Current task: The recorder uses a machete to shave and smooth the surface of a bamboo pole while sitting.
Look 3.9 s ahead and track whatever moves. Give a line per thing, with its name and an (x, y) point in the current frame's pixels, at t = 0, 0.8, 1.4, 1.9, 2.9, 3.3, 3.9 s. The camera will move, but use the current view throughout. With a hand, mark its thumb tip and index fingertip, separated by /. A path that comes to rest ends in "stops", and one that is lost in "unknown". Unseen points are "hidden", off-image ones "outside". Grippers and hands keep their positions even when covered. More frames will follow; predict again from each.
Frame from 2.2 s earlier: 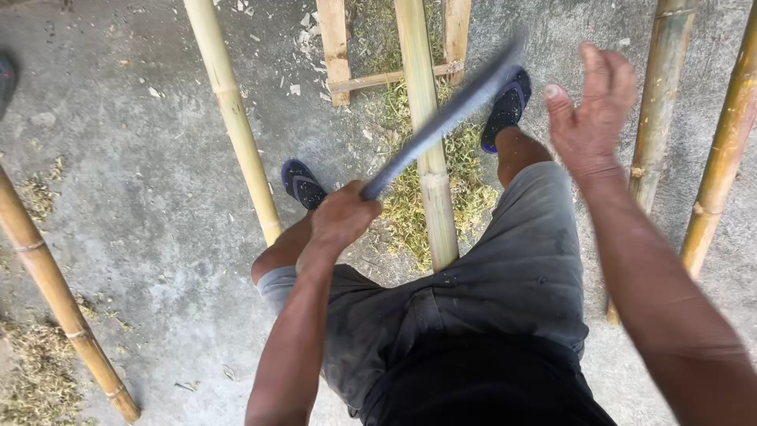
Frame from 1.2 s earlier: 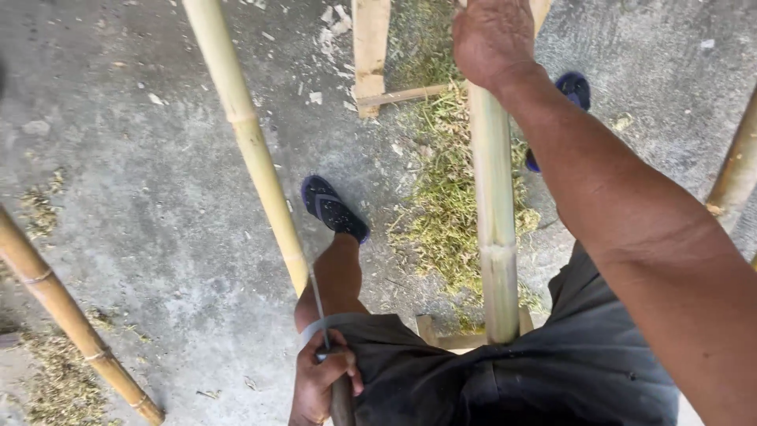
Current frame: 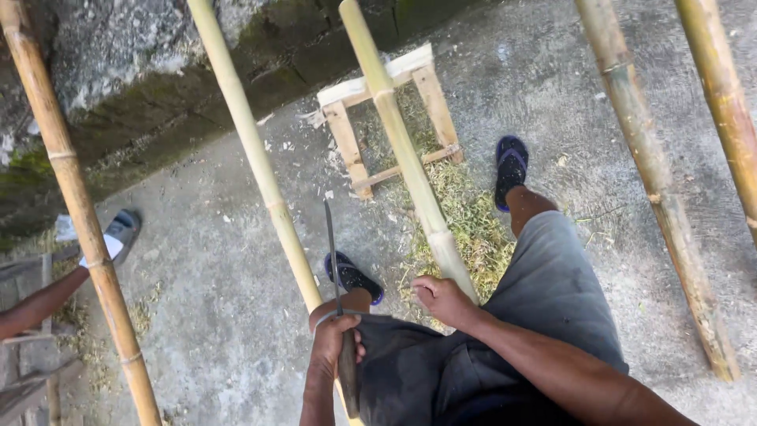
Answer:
machete with wooden handle: (337, 290) (328, 303) (324, 304) (403, 296) (340, 337) (330, 339) hidden
partly shaved green bamboo pole: (413, 172) (413, 172) (413, 172) (413, 172) (413, 172) (378, 165) (377, 168)
left hand: (355, 316)/(356, 321) (345, 322)/(342, 329) (339, 323)/(338, 328) (413, 347)/(392, 334) (361, 395)/(358, 388) (338, 403)/(340, 396) unknown
right hand: (416, 297)/(410, 289) (459, 265)/(465, 251) (451, 271)/(450, 266) (413, 293)/(407, 293) (429, 217)/(434, 210) (397, 226)/(390, 224) (385, 233)/(403, 220)

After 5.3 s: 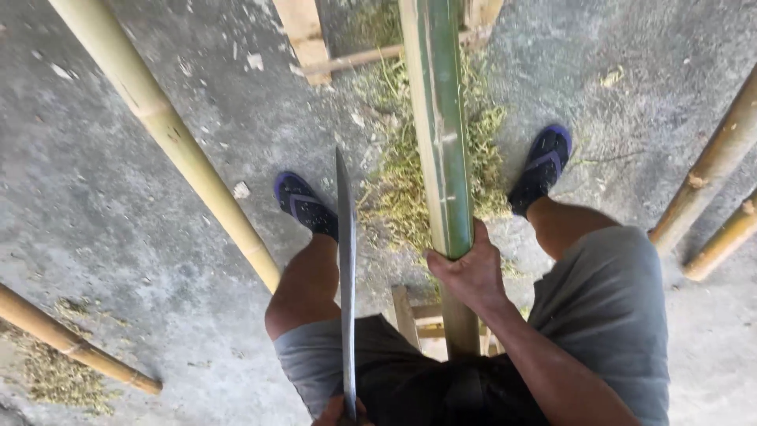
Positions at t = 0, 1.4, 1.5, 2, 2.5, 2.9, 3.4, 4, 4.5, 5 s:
machete with wooden handle: (349, 343) (339, 390) (340, 397) (343, 406) (348, 397) (357, 406) (371, 419) (366, 379) (371, 396) (369, 376)
partly shaved green bamboo pole: (442, 130) (474, 261) stops
left hand: (349, 401)/(359, 402) outside/(359, 413) outside/(359, 411) outside/(362, 414) outside/(351, 391) outside/(357, 402) outside/(381, 421) (387, 425)/(382, 414) outside/(388, 421) (393, 423)/(369, 384)
right hand: (426, 251)/(458, 216) (656, 284)/(642, 273) (669, 271)/(652, 265) (646, 254)/(638, 245) (650, 276)/(645, 268) (647, 304)/(633, 282) (632, 291)/(622, 272) (646, 292)/(637, 274) (594, 283)/(591, 261) (477, 272)/(506, 227)

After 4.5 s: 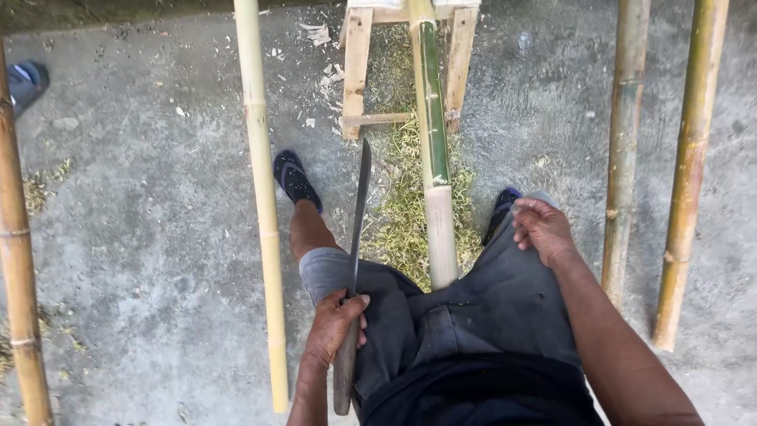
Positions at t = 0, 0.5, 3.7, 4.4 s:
machete with wooden handle: (354, 266) (354, 252) (380, 96) (379, 158)
left hand: (366, 298)/(364, 303) (369, 281)/(351, 278) (372, 99)/(355, 109) (375, 160)/(357, 172)
right hand: (516, 213)/(515, 205) (437, 203)/(456, 179) unknown

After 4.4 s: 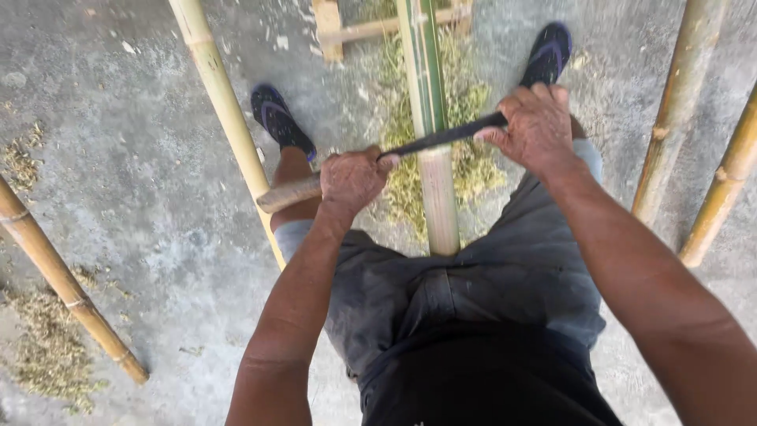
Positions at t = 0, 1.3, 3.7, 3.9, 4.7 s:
machete with wooden handle: (402, 149) outside outside outside (382, 136)
right hand: (476, 142)/(505, 126) outside unknown

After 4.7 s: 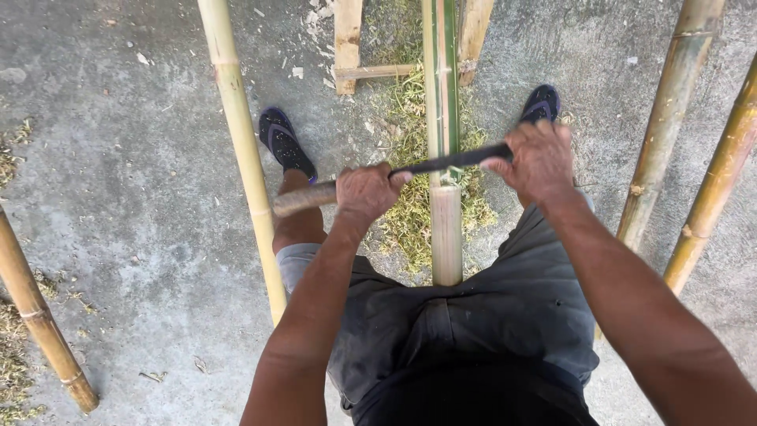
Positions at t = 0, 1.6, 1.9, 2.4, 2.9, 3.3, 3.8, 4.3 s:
machete with wooden handle: (408, 170) (402, 7) (407, 88) (411, 124) (406, 56) (411, 108) (413, 173) (413, 180)
left hand: (411, 173)/(386, 185) (402, 11)/(378, 23) (404, 87)/(381, 107) (405, 125)/(380, 146) (405, 59)/(379, 73) (409, 114)/(385, 123) (414, 176)/(389, 184) (413, 177)/(386, 191)

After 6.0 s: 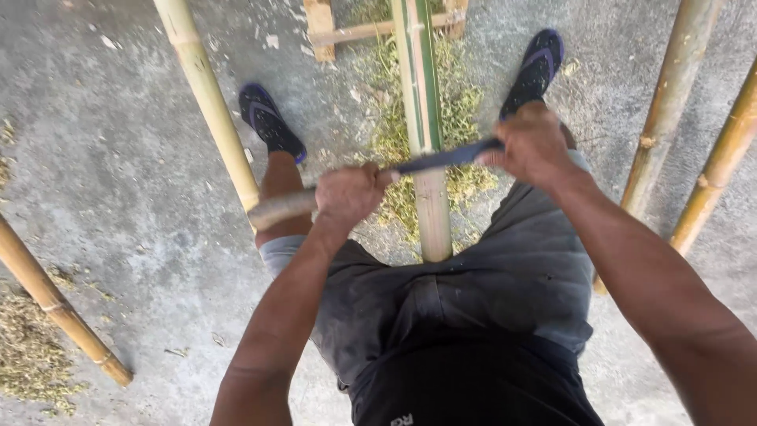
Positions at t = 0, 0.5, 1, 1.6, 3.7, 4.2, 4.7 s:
machete with wooden handle: (400, 168) (404, 152) (398, 146) (400, 160) hidden outside outside
left hand: (399, 177)/(371, 191) (399, 161)/(374, 175) (395, 155)/(370, 171) (394, 163)/(373, 173) unknown
right hand: (479, 168)/(496, 159) (477, 142)/(497, 123) (480, 148)/(500, 133) (476, 140)/(487, 129) unknown

